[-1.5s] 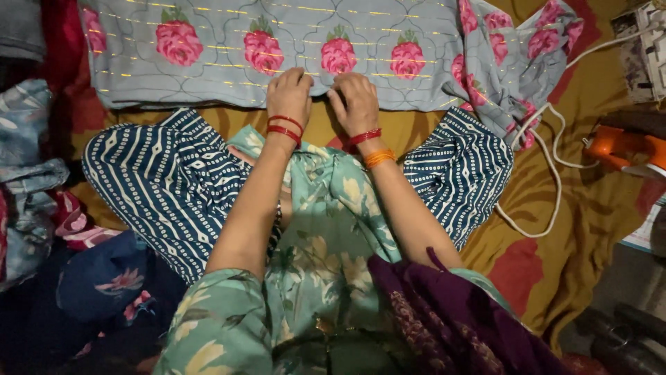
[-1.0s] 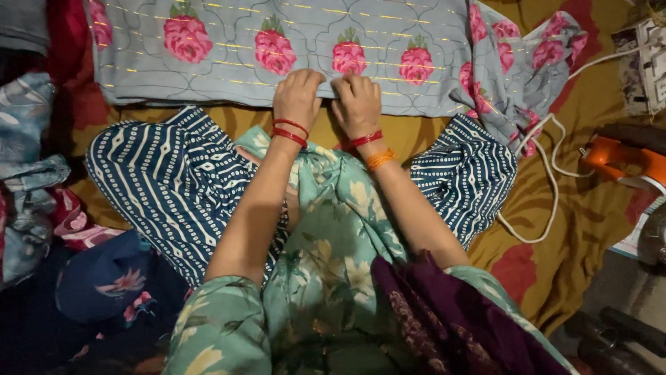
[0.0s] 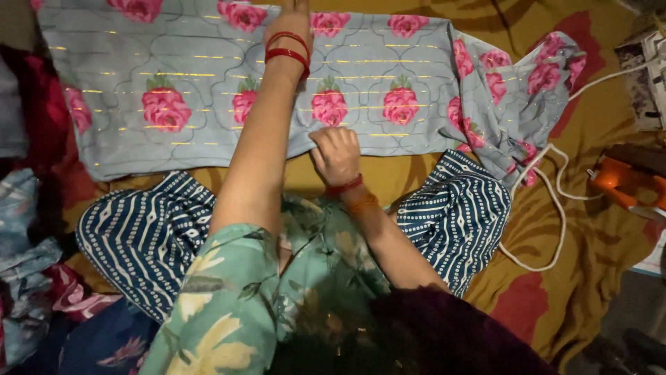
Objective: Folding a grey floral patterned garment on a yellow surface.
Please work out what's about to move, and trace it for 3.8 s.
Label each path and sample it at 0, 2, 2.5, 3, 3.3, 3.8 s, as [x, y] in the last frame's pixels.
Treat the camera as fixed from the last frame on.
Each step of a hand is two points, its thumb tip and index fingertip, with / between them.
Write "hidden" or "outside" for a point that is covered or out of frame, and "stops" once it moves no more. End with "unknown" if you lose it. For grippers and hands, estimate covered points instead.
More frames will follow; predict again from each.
grey garment with pink roses: [307, 83] [225, 77] [231, 75] [254, 69] [258, 67] [254, 60]
right hand: [314, 146]/[312, 134] [90, 144]/[81, 131] [238, 136]/[230, 125] [351, 126]/[354, 115] [378, 90]/[380, 89] [347, 93]/[351, 71]

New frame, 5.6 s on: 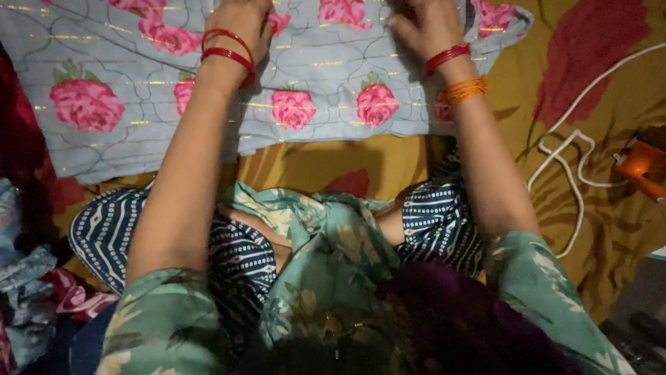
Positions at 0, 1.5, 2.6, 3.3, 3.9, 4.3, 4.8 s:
grey garment with pink roses: [265, 57] [260, 61] [263, 104] [265, 103] [264, 103] stops
right hand: [395, 25]/[403, 4] [424, 20]/[438, 7] [403, 128]/[399, 117] [402, 121]/[400, 116] [399, 128]/[401, 120] [412, 136]/[412, 131] [409, 138]/[407, 137]

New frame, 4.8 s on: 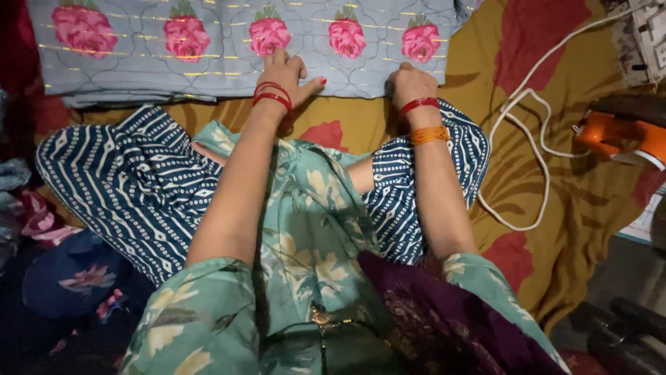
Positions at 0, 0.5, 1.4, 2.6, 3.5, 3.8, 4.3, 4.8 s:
grey garment with pink roses: [248, 23] [245, 21] [256, 7] [263, 14] stops
left hand: [317, 90]/[300, 75] [302, 83]/[298, 71] [285, 42]/outside outside outside outside outside [295, 11]/outside
right hand: [395, 82]/[394, 82] [361, 80]/[359, 76] [359, 21]/outside outside outside outside outside [393, 5]/outside

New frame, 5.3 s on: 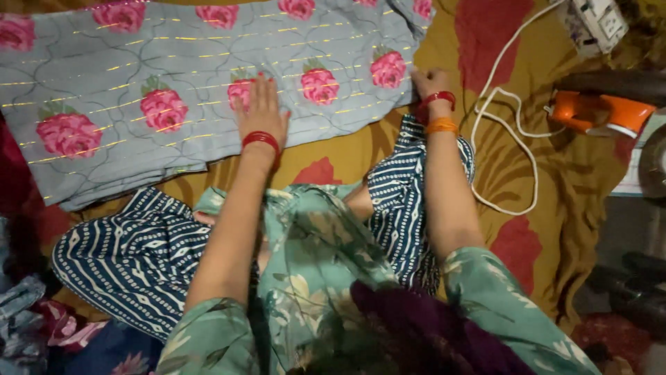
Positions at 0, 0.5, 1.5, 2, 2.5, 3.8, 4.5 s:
grey garment with pink roses: [213, 78] [205, 87] [187, 90] [184, 92] [179, 93] [184, 92] [197, 100]
left hand: [286, 112]/[270, 80] [327, 131]/[316, 100] [284, 90]/[285, 78] [313, 88]/[291, 80] [272, 80]/[271, 84] [271, 103]/[268, 89] [249, 123]/[247, 115]
right hand: [412, 71]/[420, 79] [361, 67]/[363, 49] [326, 90]/[315, 81] [327, 101]/[319, 97] [325, 101]/[318, 96] [307, 84]/[298, 68] [322, 62]/[309, 46]

